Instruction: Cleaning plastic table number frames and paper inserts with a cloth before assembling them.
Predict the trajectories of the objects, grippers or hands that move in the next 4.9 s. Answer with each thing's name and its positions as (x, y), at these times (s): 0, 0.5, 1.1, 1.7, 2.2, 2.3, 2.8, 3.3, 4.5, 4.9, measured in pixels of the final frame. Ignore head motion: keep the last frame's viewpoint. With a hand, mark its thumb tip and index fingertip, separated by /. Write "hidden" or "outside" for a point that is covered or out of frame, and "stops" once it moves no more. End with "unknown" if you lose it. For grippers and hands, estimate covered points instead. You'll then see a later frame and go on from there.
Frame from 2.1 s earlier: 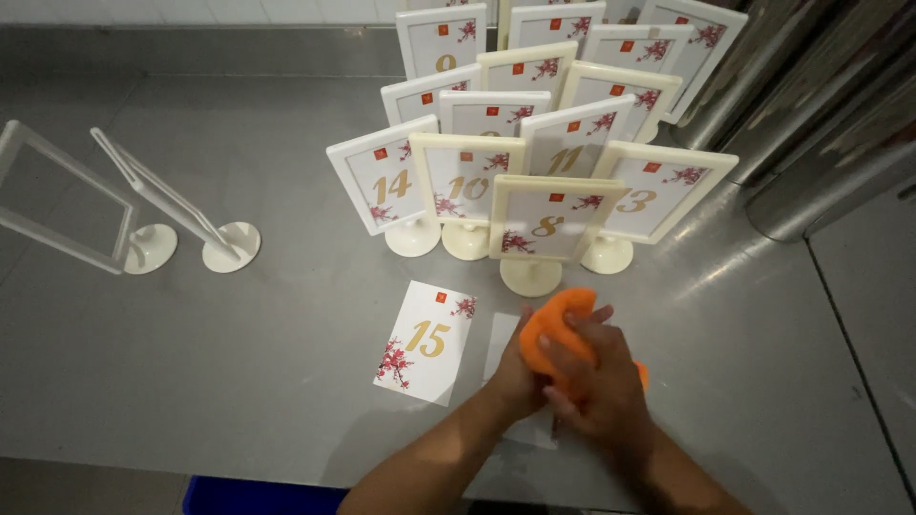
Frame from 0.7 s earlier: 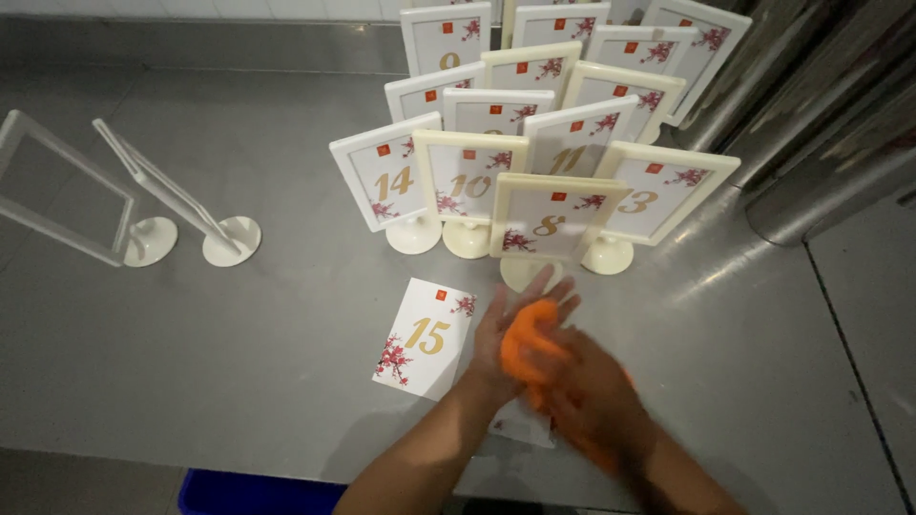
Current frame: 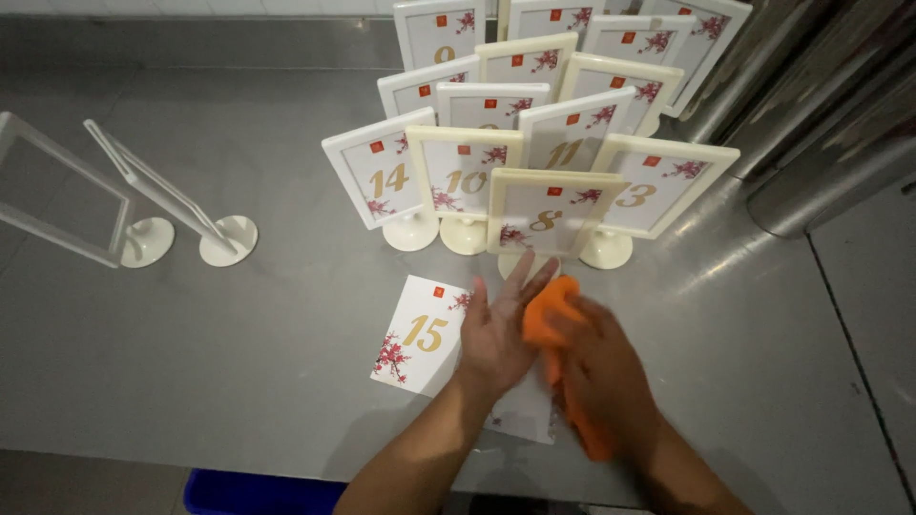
orange cloth: (564, 346) (572, 349) (561, 348) (554, 348) (642, 345) (649, 344) (649, 344) (642, 337) (568, 329) (558, 343)
clear plastic sheet: (521, 318) (535, 326) (555, 341) (522, 319) (519, 312) (519, 310) (533, 326) (522, 318) (562, 332) (571, 327)
left hand: (474, 278)/(536, 256) (492, 283)/(548, 263) (523, 295)/(585, 296) (506, 292)/(528, 255) (505, 306)/(538, 253) (502, 302)/(536, 251) (533, 298)/(541, 262) (468, 276)/(543, 261) (524, 293)/(581, 288) (516, 294)/(586, 294)
right hand: (574, 354)/(551, 318) (583, 346)/(563, 315) (564, 362)/(547, 332) (559, 370)/(543, 339) (601, 332)/(603, 300) (562, 364)/(575, 323) (545, 400)/(532, 373) (582, 332)/(587, 302) (559, 363)/(545, 325) (558, 366)/(539, 340)

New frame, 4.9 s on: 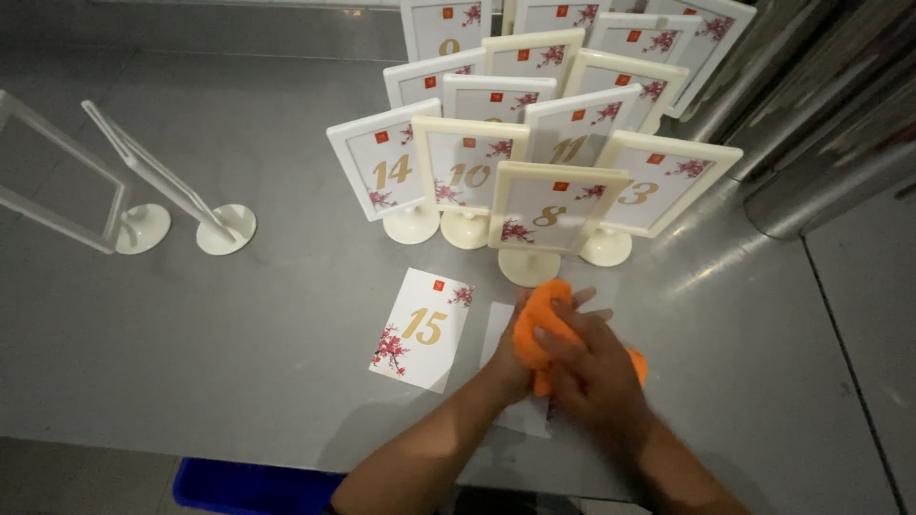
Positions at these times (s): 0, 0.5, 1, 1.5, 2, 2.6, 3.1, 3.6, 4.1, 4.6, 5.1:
orange cloth: (558, 336) (555, 335) (543, 356) (542, 355) (546, 357) (586, 327) (603, 323) (604, 323) (606, 325) (571, 340) (644, 354)
clear plastic sheet: (570, 322) (543, 325) (531, 310) (523, 306) (511, 292) (544, 325) (566, 332) (573, 336) (555, 327) (523, 310) (511, 297)
left hand: (516, 288)/(585, 290) (504, 285)/(560, 270) (510, 280)/(534, 251) (484, 269)/(530, 248) (455, 265)/(517, 237) (510, 281)/(568, 269) (521, 290)/(586, 291) (532, 298)/(581, 302) (508, 281)/(576, 278) (479, 274)/(541, 250) (481, 276)/(515, 233)
right hand: (557, 360)/(539, 333) (549, 371)/(536, 332) (548, 382)/(525, 350) (550, 388)/(524, 354) (551, 383)/(524, 356) (576, 358)/(568, 327) (611, 322)/(607, 286) (617, 322)/(613, 287) (600, 328)/(589, 291) (556, 373)/(539, 351) (598, 336)/(600, 305)

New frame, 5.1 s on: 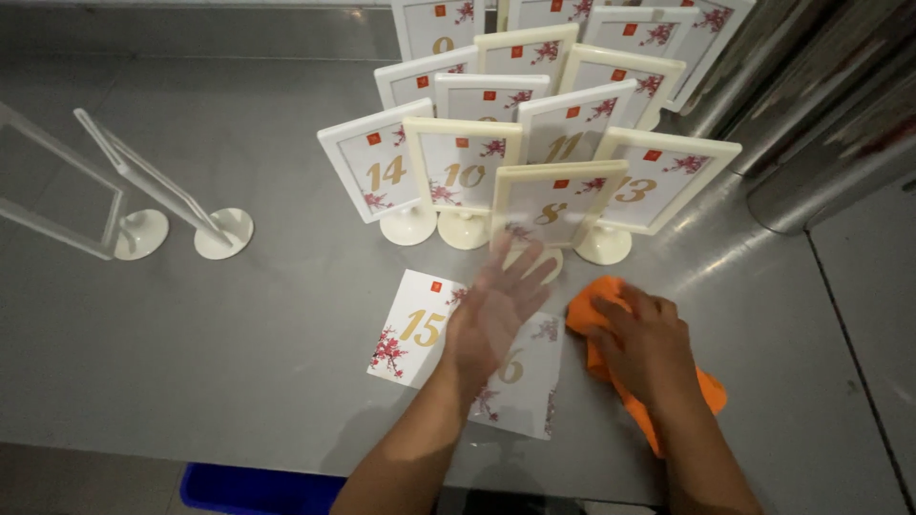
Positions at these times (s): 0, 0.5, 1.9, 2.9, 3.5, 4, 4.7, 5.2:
orange cloth: (637, 358) (657, 360) stops
clear plastic sheet: (507, 298) (598, 329) hidden hidden (620, 323) (667, 259) (672, 273) (665, 250)
cream table number frame (8): (554, 209) (554, 209) (540, 255) (564, 272) (534, 260) (539, 271) (551, 293) (557, 300)
number 8 paper card: (551, 213) (551, 213) (537, 263) (579, 252) (549, 234) (557, 250) (574, 280) (580, 288)
left hand: (475, 278)/(510, 233) (568, 328)/(574, 307) (482, 256)/(475, 242) (511, 283)/(500, 255) (486, 264)/(476, 239) (489, 272)/(485, 249) (505, 290)/(502, 266) (509, 294)/(508, 269)
right hand: (597, 335)/(599, 304) (629, 321)/(639, 281) (568, 283)/(563, 255) (599, 269)/(580, 256) (634, 313)/(625, 284) (730, 244)/(764, 223) (753, 251)/(786, 227) (719, 251)/(741, 218)

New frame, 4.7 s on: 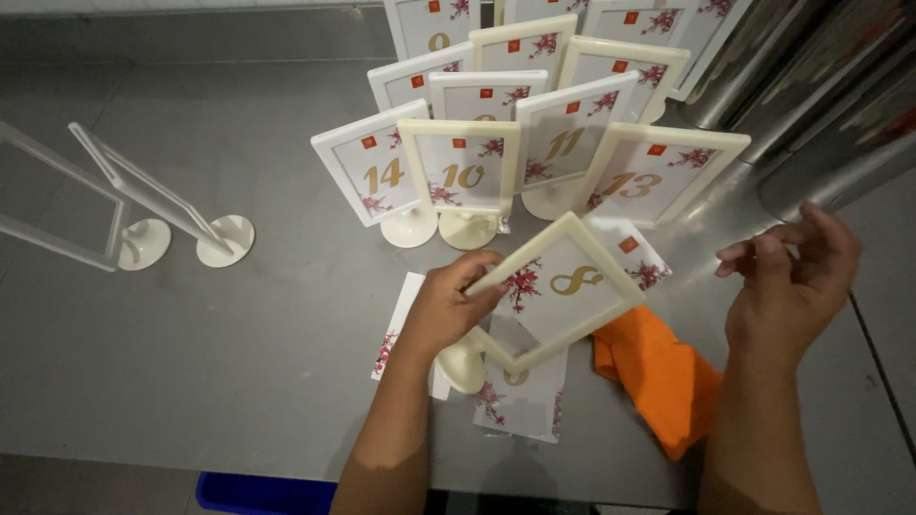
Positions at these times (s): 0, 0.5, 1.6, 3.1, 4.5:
clear plastic sheet: (678, 269) (670, 246) (661, 251) (552, 211) hidden
cream table number frame (8): (552, 295) (559, 302) (560, 303) (542, 237) (572, 212)
number 8 paper card: (575, 280) (582, 289) (595, 280) (545, 218) (566, 215)
left hand: (506, 292)/(503, 267) (510, 295)/(508, 270) (507, 295)/(510, 275) (507, 232)/(508, 220) (453, 246)/(450, 215)
right hand: (762, 245)/(797, 219) (727, 246)/(750, 211) (700, 250)/(711, 221) (568, 232)/(564, 218) (605, 258)/(631, 223)

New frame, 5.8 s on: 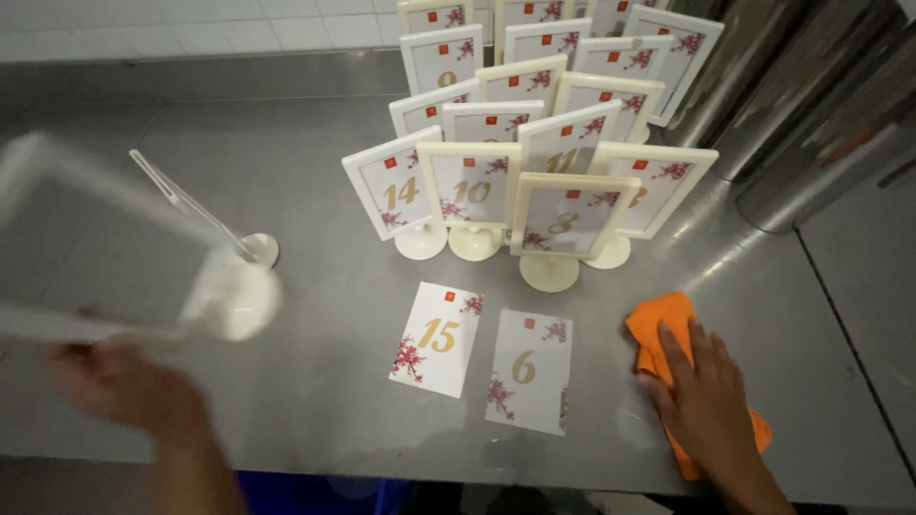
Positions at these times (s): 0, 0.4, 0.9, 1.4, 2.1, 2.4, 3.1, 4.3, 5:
orange cloth: (684, 375) (696, 377) (696, 377) (677, 367) (558, 366) (527, 374) (546, 364) (565, 362) (587, 343)
empty white table number frame: (100, 243) (529, 243) (527, 262) (527, 259) (529, 256) (532, 258) (536, 261) (545, 263) (546, 258)
left hand: (104, 337)/(96, 322) (450, 284)/(455, 249) (456, 294)/(533, 235) (463, 288)/(547, 245) (459, 273)/(546, 245) (465, 277)/(551, 249) (470, 278)/(555, 250) (478, 278)/(562, 253) (478, 275)/(559, 245)
right hand: (644, 384)/(666, 326) (607, 370)/(626, 298) (588, 362)/(596, 309) (628, 353)/(648, 308) (561, 411)/(539, 374) (524, 409)/(499, 381) (561, 391)/(520, 359) (570, 387)/(553, 347) (610, 373)/(591, 325)

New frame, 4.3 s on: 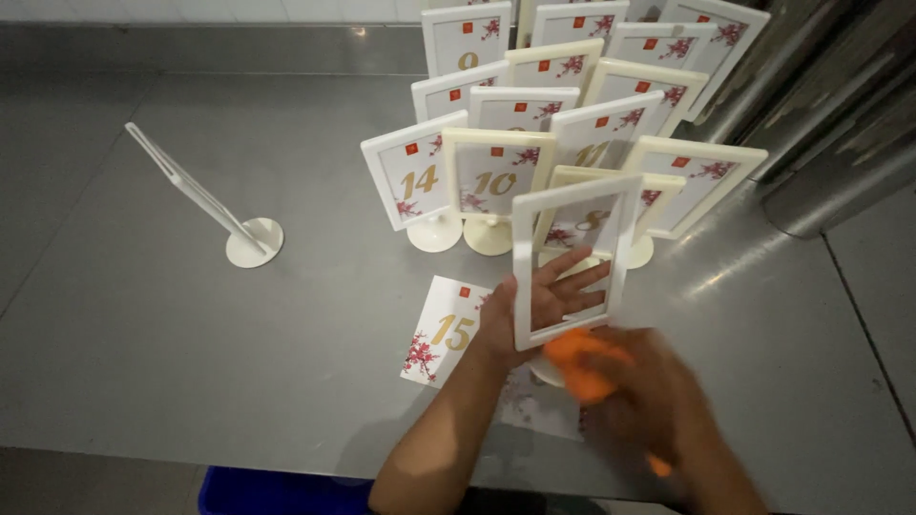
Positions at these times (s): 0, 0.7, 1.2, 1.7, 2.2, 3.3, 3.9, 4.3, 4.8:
orange cloth: (590, 366) (614, 347) (556, 350) (542, 359) (543, 358) (615, 334) (628, 343) (681, 303) (657, 324)
empty white table number frame: (574, 262) (575, 257) (576, 260) (578, 258) (572, 258) (567, 259) (562, 257) (593, 291) (586, 282)
left hand: (504, 276)/(590, 252) (504, 273)/(587, 243) (511, 278)/(588, 245) (506, 275)/(592, 244) (503, 279)/(587, 245) (498, 276)/(583, 243) (496, 267)/(580, 240) (518, 277)/(610, 277) (512, 264)/(607, 275)
right hand: (592, 392)/(577, 350) (636, 379)/(618, 329) (578, 384)/(544, 356) (565, 389)/(536, 361) (544, 416)/(539, 360) (629, 360)/(605, 327) (633, 394)/(617, 343) (693, 330)/(672, 303) (655, 366)/(648, 320)

